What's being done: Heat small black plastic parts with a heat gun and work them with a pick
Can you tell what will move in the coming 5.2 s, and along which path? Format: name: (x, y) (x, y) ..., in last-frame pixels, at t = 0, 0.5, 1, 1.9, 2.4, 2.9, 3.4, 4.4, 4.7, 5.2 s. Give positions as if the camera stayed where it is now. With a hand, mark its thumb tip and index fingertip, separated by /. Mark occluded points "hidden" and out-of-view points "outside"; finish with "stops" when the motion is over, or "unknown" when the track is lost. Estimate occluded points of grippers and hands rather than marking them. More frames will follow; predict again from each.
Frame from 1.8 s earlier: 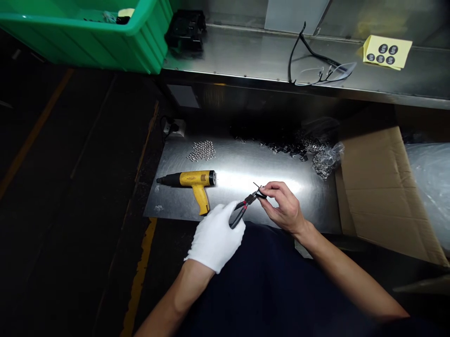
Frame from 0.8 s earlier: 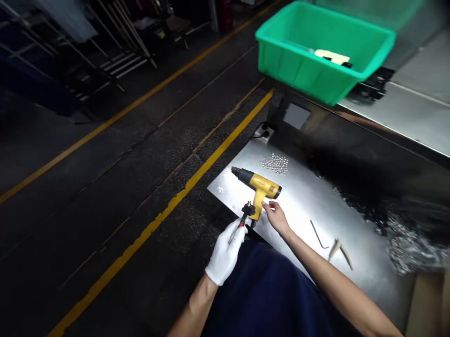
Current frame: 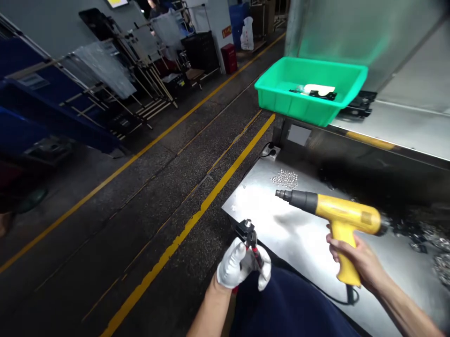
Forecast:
yellow heat gun: (339, 213) outside outside outside outside outside stops
red and black pliers: (254, 250) (294, 253) (297, 246) (295, 247) (294, 246) stops
small black plastic part: (245, 228) (287, 227) (291, 222) stops
left hand: (242, 244)/(265, 264) (281, 244)/(305, 270) (285, 236)/(307, 257) (285, 237)/(303, 256) (284, 237)/(300, 254) (285, 236)/(302, 253) (286, 235)/(300, 255) (286, 236)/(302, 252) stops
right hand: (331, 241)/(329, 231) outside/(443, 319) outside/(439, 308) outside/(433, 311) outside/(432, 312) outside/(432, 312) outside/(436, 311) outside/(440, 310) stops

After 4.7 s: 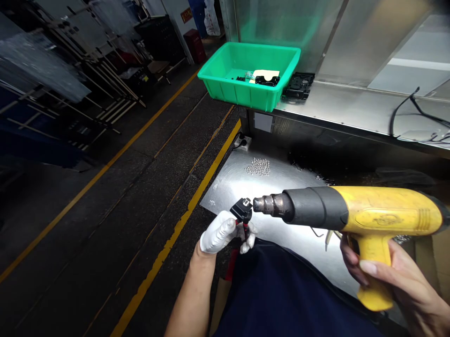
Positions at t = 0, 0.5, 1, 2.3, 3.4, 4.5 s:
yellow heat gun: (364, 213) (364, 213) (366, 213) (366, 213) (368, 213) (385, 211)
red and black pliers: (245, 228) (244, 228) (244, 229) (247, 228) (246, 224) (238, 204)
small black plastic part: (241, 209) (241, 208) (241, 210) (244, 211) (246, 209) (253, 201)
left hand: (233, 223)/(255, 233) (232, 223)/(255, 233) (233, 225)/(254, 235) (235, 225)/(257, 232) (237, 222)/(256, 225) (245, 207)/(248, 200)
right hand: (363, 264)/(354, 259) (364, 265)/(354, 260) (365, 267)/(355, 260) (367, 267)/(356, 260) (369, 266)/(354, 253) (380, 259)/(374, 256)

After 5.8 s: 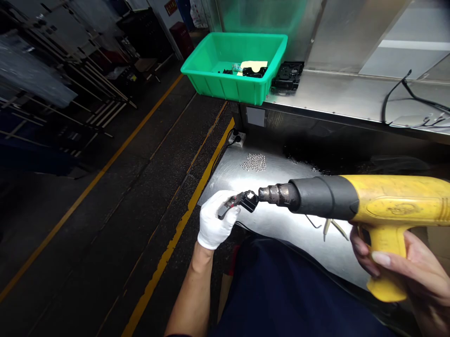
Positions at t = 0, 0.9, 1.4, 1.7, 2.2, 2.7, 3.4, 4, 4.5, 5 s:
yellow heat gun: (375, 202) (375, 202) (375, 202) (375, 202) (376, 196) (388, 205) (381, 208) stops
left hand: (238, 205)/(239, 198) (238, 205)/(238, 197) (238, 206)/(237, 197) (239, 206)/(237, 197) (239, 204)/(237, 193) (240, 202)/(230, 196) (235, 199)/(227, 198) stops
right hand: (373, 252)/(368, 247) (372, 250)/(368, 247) (371, 250)/(367, 248) (374, 252)/(369, 248) (375, 243)/(362, 229) (388, 258)/(378, 247) (381, 262)/(373, 256) (382, 264)/(370, 258) (380, 262)/(369, 259) (378, 261)/(372, 259)

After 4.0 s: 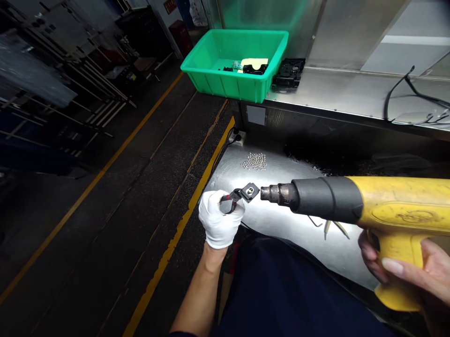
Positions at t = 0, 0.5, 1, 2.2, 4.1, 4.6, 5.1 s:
yellow heat gun: (382, 206) hidden hidden (381, 210) (382, 221) (382, 218) (382, 216)
right hand: (385, 262)/(372, 256) (382, 260)/(371, 257) (380, 259)/(374, 257) (382, 262)/(374, 246) (377, 271)/(375, 250) unknown

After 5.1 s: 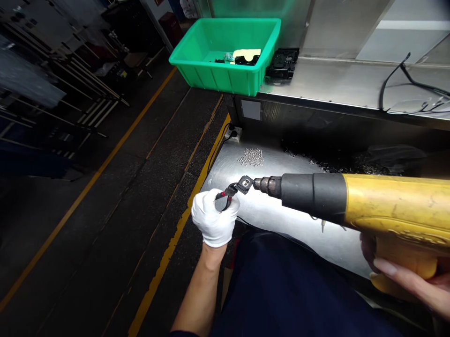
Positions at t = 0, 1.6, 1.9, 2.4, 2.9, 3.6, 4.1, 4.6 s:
yellow heat gun: (373, 206) (380, 199) (332, 176) (241, 176) (236, 171) (253, 175) stops
red and black pliers: (226, 197) (225, 195) (218, 198) (193, 211) (205, 203) (277, 223) stops
small black plastic part: (245, 184) (241, 183) (227, 183) (200, 194) (207, 190) (289, 215) (294, 225) (301, 237)
L-shaped metal pick: (312, 217) (312, 217) (312, 217) (312, 217) (312, 217) (315, 196) (336, 221) (343, 232)
left hand: (231, 194)/(220, 193) (230, 193)/(221, 191) (226, 196)/(218, 193) (198, 210)/(196, 202) (212, 201)/(214, 198) (286, 225)/(283, 229) (287, 229)/(287, 225) (285, 232)/(284, 227)
right hand: (370, 258)/(368, 241) (376, 249)/(374, 237) (325, 211)/(324, 204) (247, 190)/(248, 190) (246, 191)/(250, 188) (315, 197)/(315, 198) (360, 223)/(357, 228) (369, 234)/(360, 238)

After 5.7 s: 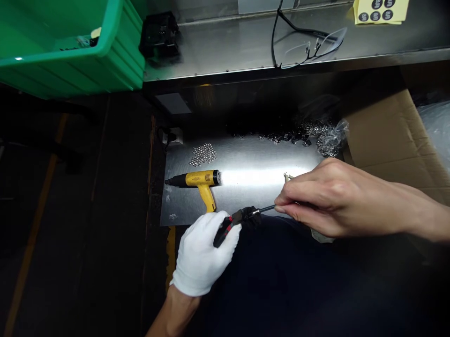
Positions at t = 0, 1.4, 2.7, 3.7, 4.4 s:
red and black pliers: (228, 226) (224, 212) (220, 208) (224, 214) (230, 210)
small black plastic part: (251, 216) (238, 195) (230, 187) (236, 195) (238, 195)
L-shaped metal pick: (274, 207) (257, 192) (245, 189) (253, 193) (255, 198)
left hand: (234, 228)/(232, 220) (231, 210)/(230, 214) (226, 207)/(227, 209) (232, 212)/(237, 218) (235, 210)/(241, 219)
right hand: (288, 207)/(291, 215) (271, 194)/(276, 202) (254, 197)/(252, 202) (257, 192)/(268, 198) (258, 196)/(268, 202)

